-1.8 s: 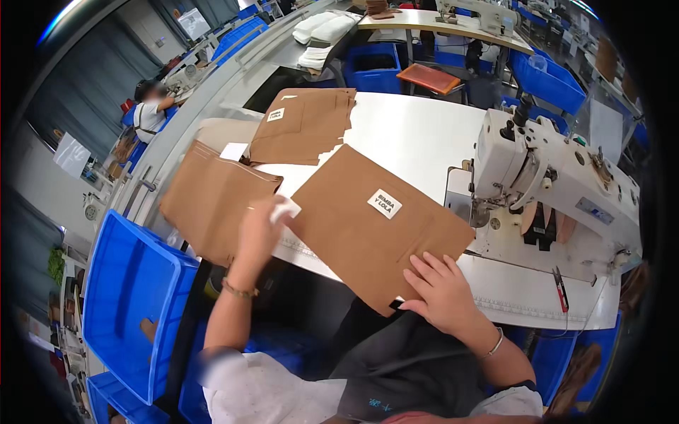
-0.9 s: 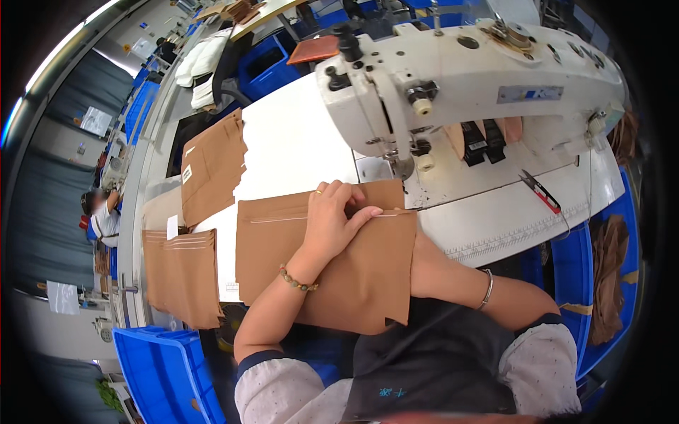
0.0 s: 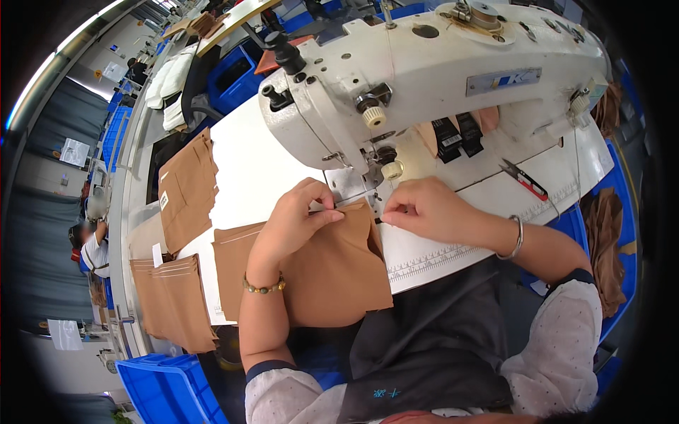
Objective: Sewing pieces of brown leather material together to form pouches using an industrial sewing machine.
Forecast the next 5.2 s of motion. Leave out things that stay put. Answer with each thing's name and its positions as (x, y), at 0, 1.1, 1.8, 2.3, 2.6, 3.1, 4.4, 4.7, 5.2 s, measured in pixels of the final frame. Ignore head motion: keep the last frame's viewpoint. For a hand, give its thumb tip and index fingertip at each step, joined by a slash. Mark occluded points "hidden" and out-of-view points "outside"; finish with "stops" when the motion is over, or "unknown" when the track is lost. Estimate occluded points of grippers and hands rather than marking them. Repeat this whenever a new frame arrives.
brown panel with white stitch line: (308, 267) (306, 265) (304, 264) (304, 267) (304, 266) (303, 263) (315, 253) stops
left hand: (339, 213)/(325, 208) (334, 195)/(329, 190) (351, 211)/(354, 217) (354, 216)/(349, 217) (354, 210)/(348, 208) (353, 192)/(350, 192) (361, 174)/(356, 160) (358, 172)/(357, 156) (359, 174)/(352, 159)
right hand: (385, 224)/(394, 217) (366, 211)/(375, 218) (365, 216)/(368, 216) (367, 219)/(367, 215) (367, 220)/(367, 219) (376, 264)/(377, 261) (389, 210)/(393, 209) stops

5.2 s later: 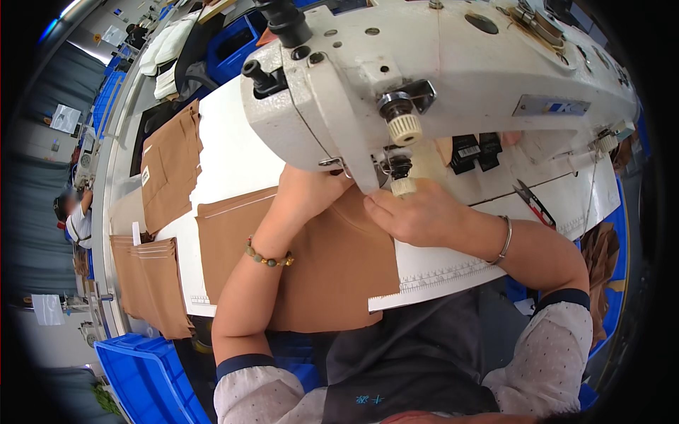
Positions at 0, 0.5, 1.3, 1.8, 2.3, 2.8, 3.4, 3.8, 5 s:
brown panel with white stitch line: (300, 260) (298, 260) (294, 257) (290, 255) (286, 240) (282, 239) stops
black barcode care label: hidden hidden hidden hidden hidden (460, 152) (461, 153) (374, 233) (368, 228)
left hand: (357, 169)/(351, 151) (326, 192)/(314, 183) (362, 225)/(368, 199) (364, 223)/(368, 201) (351, 204)/(356, 187) (348, 231)/(356, 226) (382, 231)/(384, 229) (374, 219)/(377, 232) (366, 227)/(366, 200)
right hand: (387, 213)/(393, 212) (389, 246)/(397, 244) (388, 260)/(393, 253) (394, 246)/(386, 238) (385, 226)/(390, 220) (476, 154)/(472, 144) (465, 182)/(461, 176) (435, 220)/(440, 214) (381, 230)/(382, 208)

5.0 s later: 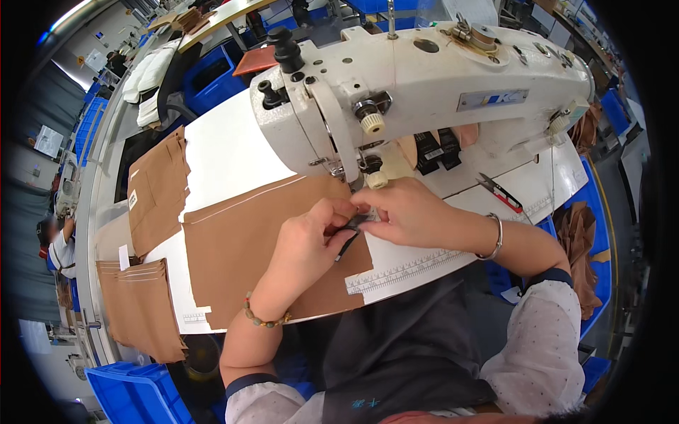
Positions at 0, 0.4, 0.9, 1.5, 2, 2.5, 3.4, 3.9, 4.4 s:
brown panel with white stitch line: (271, 250) (271, 250) (271, 250) (271, 250) (273, 248) (235, 230) (238, 235) (238, 235) (256, 223)
black barcode care label: (350, 231) (338, 213) (336, 213) (326, 239) (327, 226) (327, 216) (338, 219) (336, 220) (325, 218)
left hand: (348, 231)/(346, 207) (329, 222)/(325, 210) (330, 219)/(328, 209) (329, 236)/(323, 234) (401, 336)/(397, 331) (325, 208)/(319, 212) (334, 210)/(323, 214) (337, 208)/(331, 208) (277, 175)/(272, 160)
right hand: (361, 231)/(361, 212) (373, 210)/(369, 202) (372, 211)/(370, 205) (382, 270)/(372, 249) (356, 261)/(363, 255) (373, 274)/(366, 263) (374, 279)/(366, 260) (372, 232)/(355, 224) (368, 230)/(371, 228)

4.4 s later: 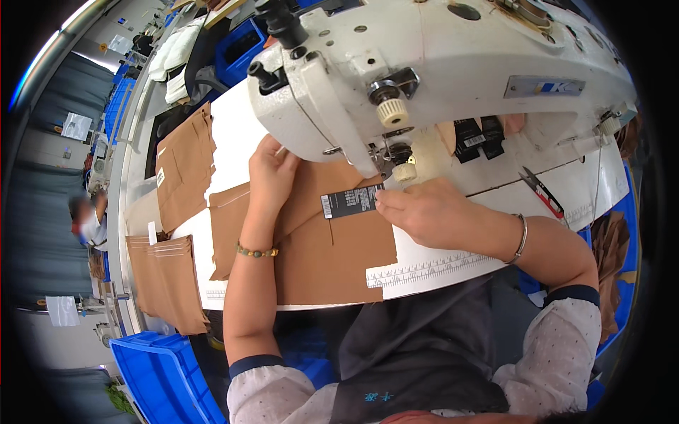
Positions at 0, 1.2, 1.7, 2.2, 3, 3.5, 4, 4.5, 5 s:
brown panel with white logo patch: (324, 254) (274, 269) (270, 272) (270, 262) (264, 248) (258, 248) (250, 222) (245, 211) (239, 209)
brown panel with white stitch line: (281, 201) (299, 210) (298, 213) (294, 207) (296, 193) (292, 193) (272, 171) (257, 162) (251, 163)
left hand: (304, 152)/(299, 136) (345, 242)/(371, 208) (350, 243)/(379, 213) (357, 228)/(382, 197) (363, 230)/(372, 221) (360, 234)/(376, 225) (347, 197)/(364, 186) (341, 175)/(350, 167) (331, 170)/(335, 156)
right hand: (397, 217)/(400, 216) (403, 220)/(401, 214) (403, 215)/(384, 207) (405, 201)/(391, 191) (404, 197)/(394, 195) (412, 227)/(391, 227) (398, 193)/(396, 187) (399, 185)/(397, 177) (400, 200)/(396, 195)

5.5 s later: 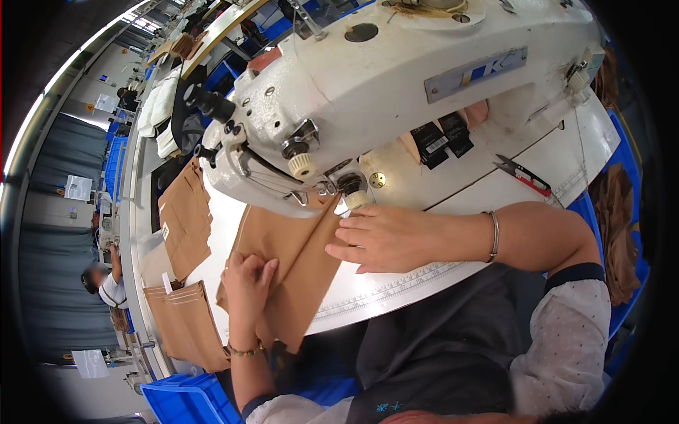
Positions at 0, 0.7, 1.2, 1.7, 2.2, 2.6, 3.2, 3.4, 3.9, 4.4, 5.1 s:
brown panel with white stitch line: (278, 249) (308, 282) (310, 277) (312, 274) (311, 273) (310, 274) (315, 277) (321, 274) (318, 274) (323, 270) (331, 283)
left hand: (270, 270)/(258, 267) (327, 262)/(328, 247) (347, 219)/(332, 210) (337, 215)/(330, 215) (339, 212)/(332, 217) (337, 213)/(336, 207) (340, 233)/(344, 214) (337, 228)/(346, 207) (341, 231)/(349, 206) (383, 329)/(389, 315) (385, 345)/(394, 340)
right hand: (358, 273)/(338, 245) (363, 257)/(360, 238) (378, 256)/(363, 249) (377, 254)/(369, 245) (376, 253)/(361, 241) (374, 254)/(362, 241) (375, 246)/(365, 237) (379, 240)/(372, 232) (378, 241)/(373, 234) (409, 328)/(423, 319) (413, 344)/(410, 345)

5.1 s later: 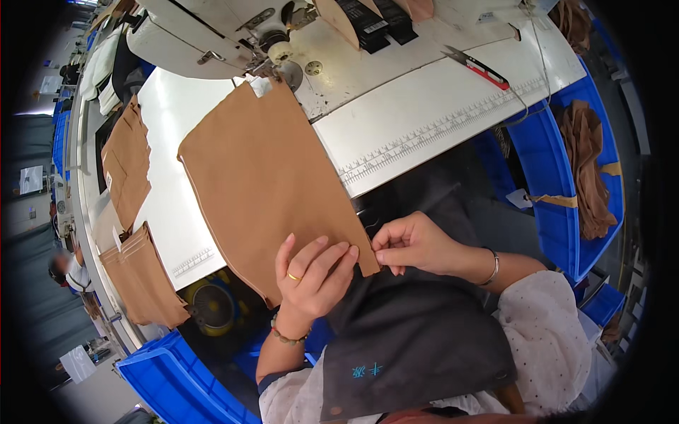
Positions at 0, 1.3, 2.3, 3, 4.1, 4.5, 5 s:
brown panel with white stitch line: (274, 191) (272, 191) (255, 180) (244, 163) (204, 148) (208, 138) (191, 147)
left hand: (344, 260)/(353, 251) (226, 277)/(244, 274) (216, 235)/(219, 245) (197, 191)/(197, 206) (276, 129)/(286, 108) (272, 137)/(289, 119) (257, 113)/(262, 104)
right hand: (376, 255)/(372, 257) (383, 264)/(387, 255) (374, 222)/(381, 216) (335, 174)/(346, 168) (320, 117)/(322, 114) (328, 116)/(317, 116) (315, 104)/(305, 99)

